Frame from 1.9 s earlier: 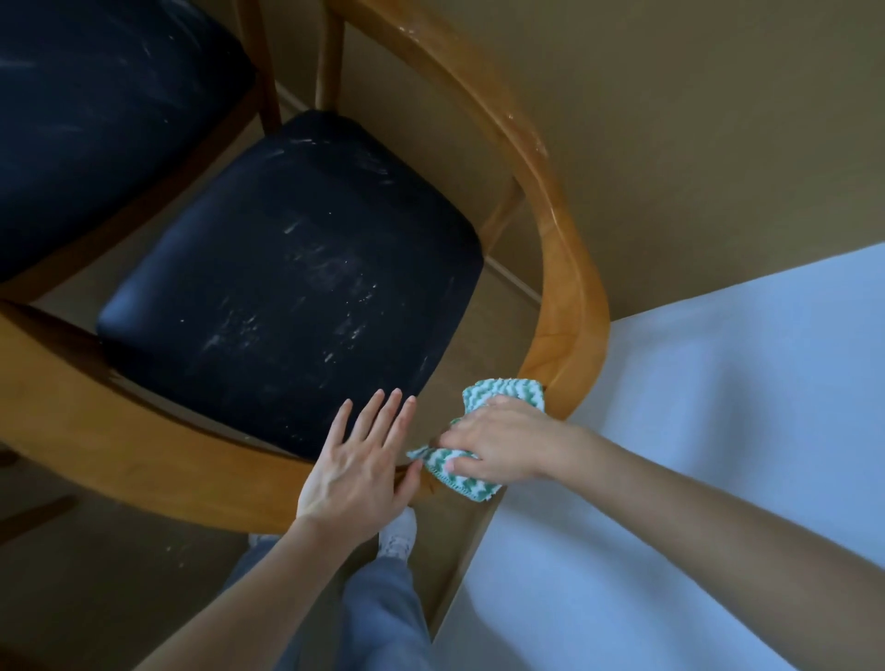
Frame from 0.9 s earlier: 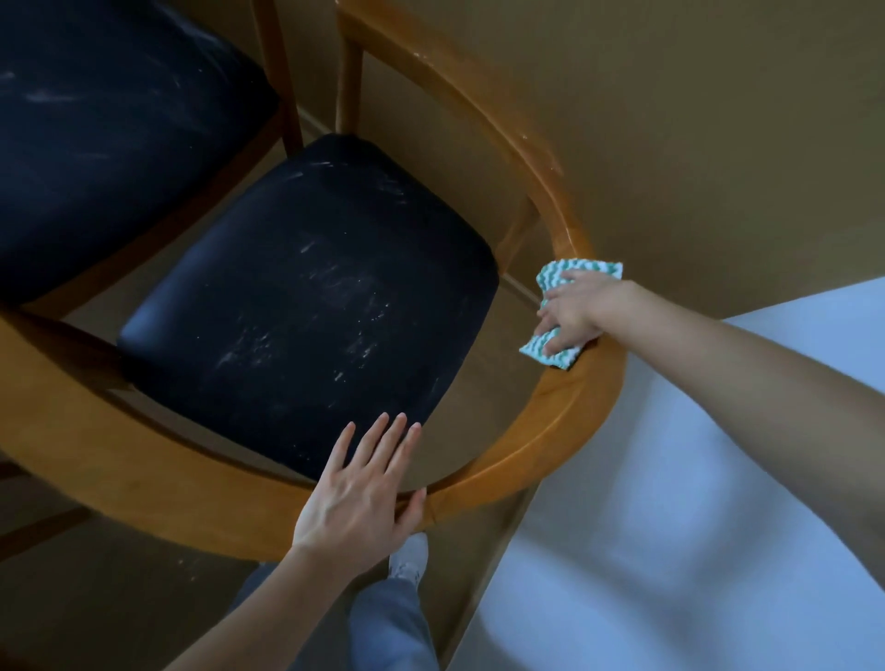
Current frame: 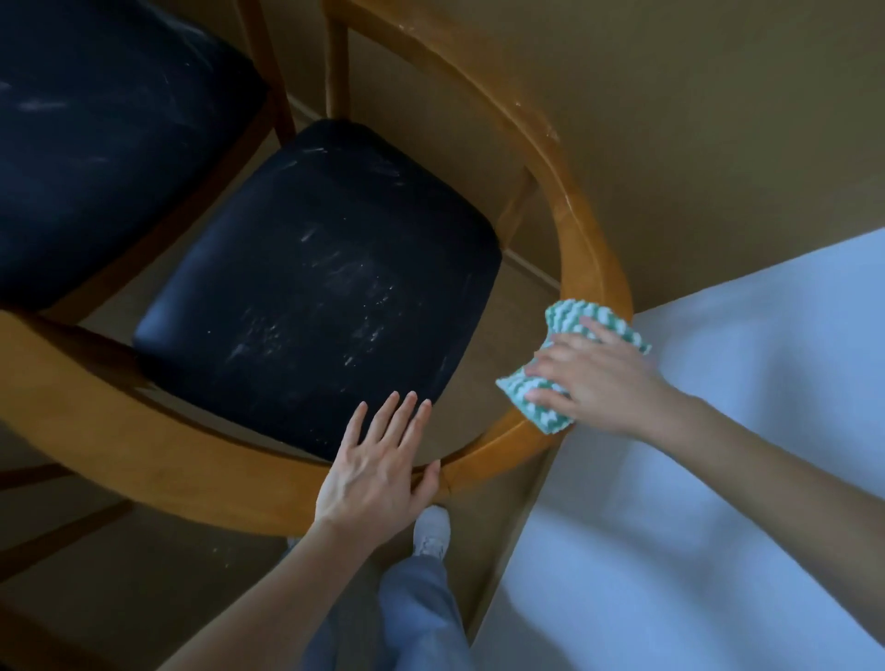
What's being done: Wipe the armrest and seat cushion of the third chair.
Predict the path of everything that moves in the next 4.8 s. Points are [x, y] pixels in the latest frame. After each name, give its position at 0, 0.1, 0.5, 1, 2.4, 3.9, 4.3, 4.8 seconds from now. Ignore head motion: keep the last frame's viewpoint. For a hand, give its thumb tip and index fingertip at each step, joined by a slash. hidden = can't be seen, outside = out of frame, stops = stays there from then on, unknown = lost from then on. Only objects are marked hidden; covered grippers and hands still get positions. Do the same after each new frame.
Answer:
green and white striped cloth: [573, 360] [577, 345] [564, 412] [616, 293] [604, 305] [545, 441] [541, 420] [479, 493]
left hand: [432, 461]/[414, 411] [432, 460]/[412, 414] [452, 464]/[430, 397] [625, 350]/[620, 291] [636, 323]/[640, 282] [637, 320]/[635, 278] [628, 335]/[635, 285] [585, 393]/[612, 341]
right hand: [523, 392]/[515, 366] [540, 369]/[535, 337] [518, 439]/[568, 391] [631, 309]/[634, 279] [617, 307]/[609, 279] [542, 445]/[568, 418] [551, 428]/[549, 401] [490, 494]/[474, 457]

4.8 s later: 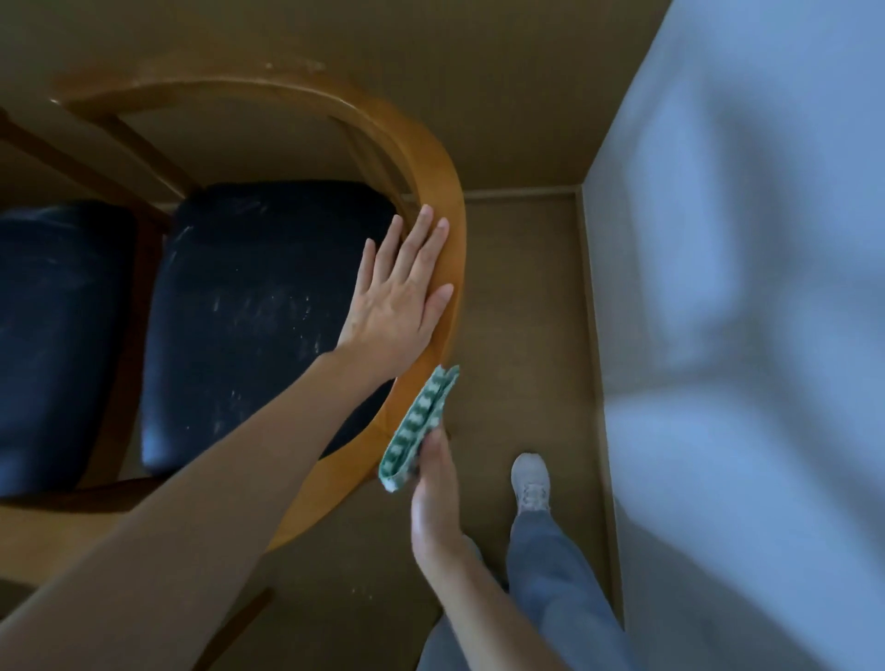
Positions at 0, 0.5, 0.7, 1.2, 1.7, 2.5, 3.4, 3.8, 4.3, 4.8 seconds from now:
green and white striped cloth: [418, 426] [415, 150] [396, 131] [324, 82] [158, 65] [284, 68] [138, 61] [312, 81] [257, 59] [59, 94]
left hand: [450, 277]/[440, 212] [450, 234]/[434, 202] [452, 192]/[431, 170] [373, 128]/[336, 112] [263, 104]/[218, 118] [218, 92]/[197, 143] [229, 130]/[206, 175] [268, 140]/[240, 167] [256, 113]/[242, 153] [222, 144]/[209, 185]
right hand: [409, 422]/[411, 397] [409, 139]/[389, 122] [394, 120]/[374, 113] [334, 86]/[303, 54] [167, 61]/[132, 46] [297, 81]/[273, 105] [159, 82]/[116, 75] [337, 110]/[304, 115] [284, 77]/[239, 70] [91, 115]/[45, 118]

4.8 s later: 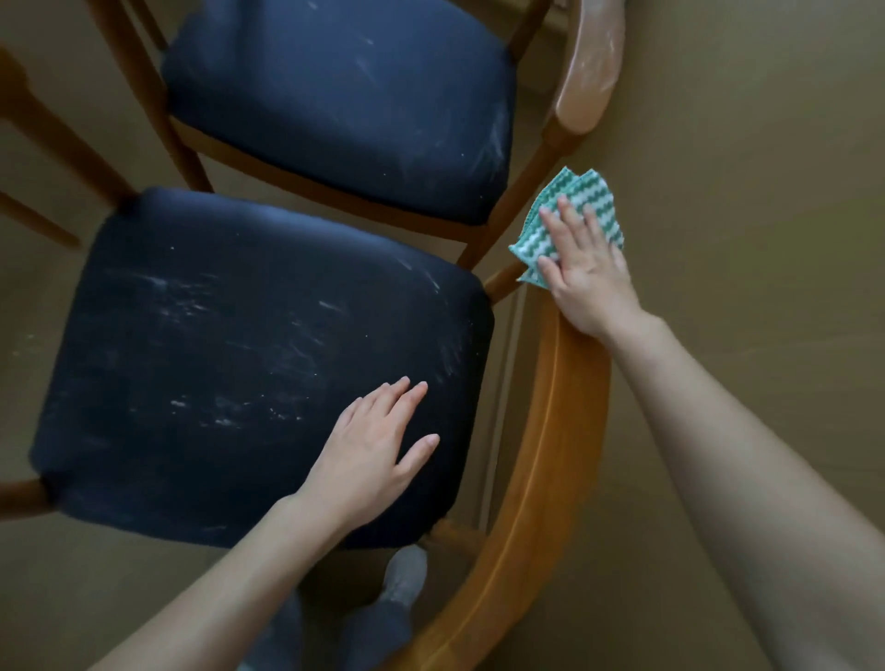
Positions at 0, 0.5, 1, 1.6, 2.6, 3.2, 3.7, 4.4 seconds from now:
green and white striped cloth: [567, 226] [552, 301] [556, 310] [524, 499] [545, 245] [582, 514] [579, 414] [585, 497]
left hand: [439, 433]/[427, 368] [426, 417]/[410, 357] [415, 459]/[405, 393] [379, 458]/[375, 392] [487, 388]/[482, 326] [605, 385]/[613, 323] [591, 388]/[608, 333] [618, 409]/[609, 354]
right hand: [540, 252]/[544, 202] [512, 351]/[517, 353] [523, 341]/[518, 317] [484, 543]/[495, 518] [541, 234]/[540, 194] [597, 518]/[581, 473] [612, 366]/[597, 334] [602, 467]/[603, 436]

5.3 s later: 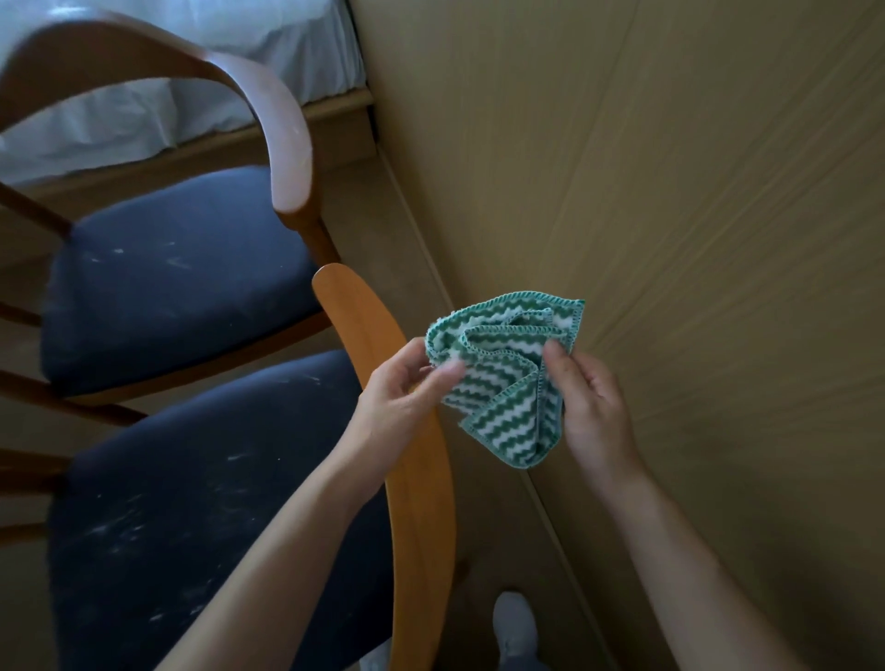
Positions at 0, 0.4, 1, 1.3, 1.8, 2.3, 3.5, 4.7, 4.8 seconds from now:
green and white striped cloth: [507, 374] [517, 375] [502, 356] [489, 355] [517, 385] [506, 386] [482, 376] [424, 363] [415, 330]
left hand: [454, 356]/[475, 344] [456, 367]/[474, 350] [452, 299]/[455, 317] [450, 297]/[463, 302] [462, 385]/[485, 377] [436, 333]/[464, 345] [434, 345]/[446, 292] [385, 349]/[353, 306] [386, 350]/[354, 307]
right hand: [539, 340]/[508, 348] [558, 345]/[518, 345] [554, 364]/[515, 352] [519, 384]/[508, 363] [557, 375]/[542, 364] [585, 338]/[560, 334] [524, 354]/[495, 350] [423, 376]/[413, 355] [430, 331]/[412, 324]

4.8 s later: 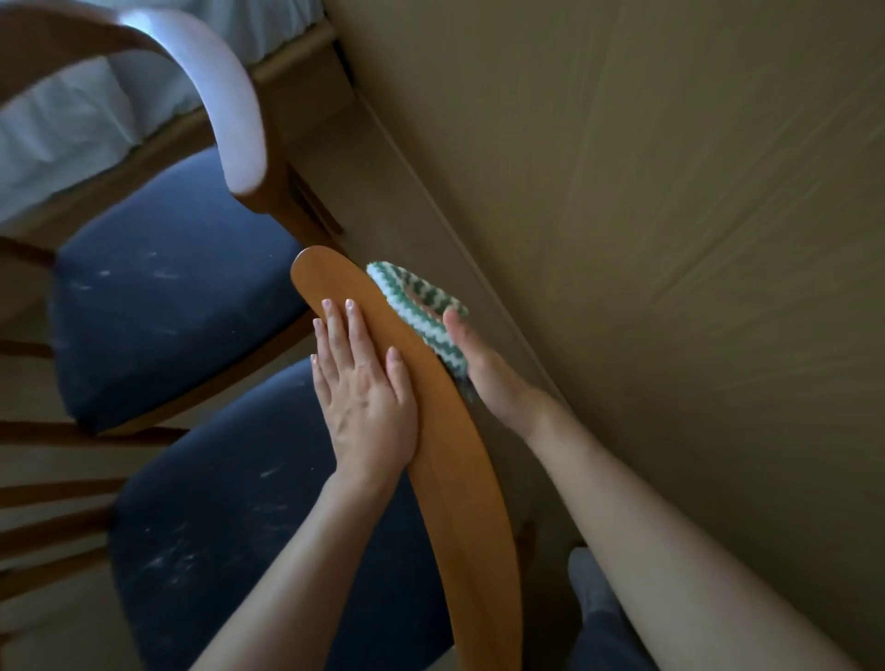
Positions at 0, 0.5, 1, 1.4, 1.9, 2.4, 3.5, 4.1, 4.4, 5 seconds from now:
green and white striped cloth: [420, 313] [417, 320] [296, 253] [414, 314] [502, 480] [531, 621] outside [218, 532] [136, 532] [48, 513]
left hand: [389, 346]/[342, 298] [391, 347]/[342, 297] [390, 344]/[342, 296] [391, 344]/[344, 296] [392, 341]/[343, 296] [487, 532]/[466, 434] [457, 646]/[438, 534] [183, 611]/[144, 537] [54, 649]/[0, 601] outside
right hand: [440, 311]/[416, 306] [435, 346]/[395, 303] [319, 256]/[314, 262] [436, 330]/[413, 308] [496, 514]/[492, 439] outside/[519, 589] outside [246, 515]/[183, 498] [133, 521]/[102, 507] [71, 530]/[40, 517]

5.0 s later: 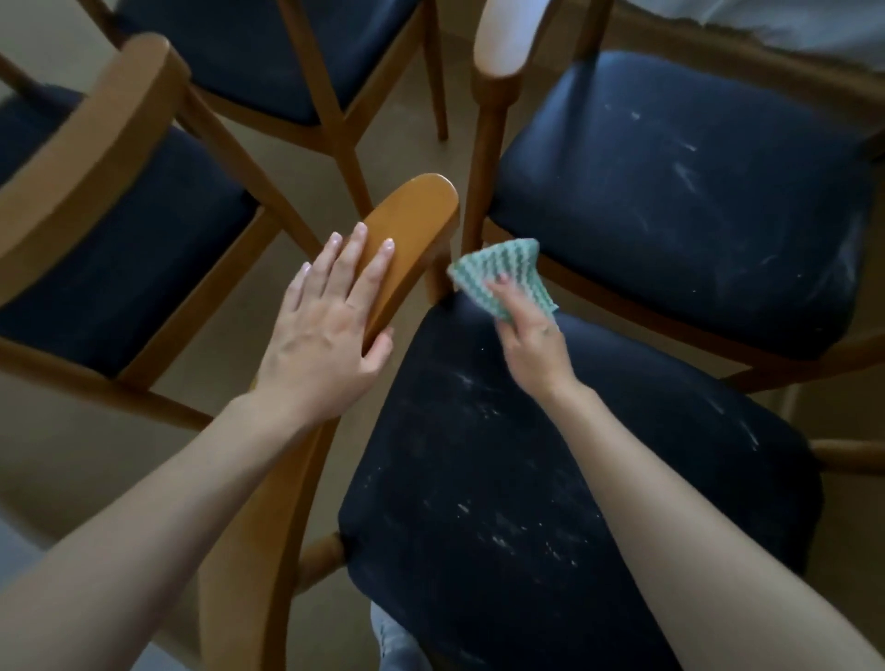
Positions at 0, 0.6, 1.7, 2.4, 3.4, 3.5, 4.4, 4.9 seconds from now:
green and white striped cloth: [501, 278] [482, 305] [391, 550] [420, 557] [455, 391] [431, 439] [528, 454] [623, 343]
left hand: [396, 323]/[384, 233] [388, 319]/[380, 232] [390, 322]/[391, 242] [347, 478]/[356, 387] [376, 412]/[377, 325] [376, 413]/[379, 329] [376, 425]/[392, 337] [398, 379]/[411, 297]
right hand: [499, 310]/[489, 272] [452, 319]/[460, 283] [398, 628]/[365, 573] [435, 538]/[422, 531] [434, 420]/[426, 387] [411, 471]/[401, 436] [543, 442]/[531, 442] [599, 331]/[613, 323]

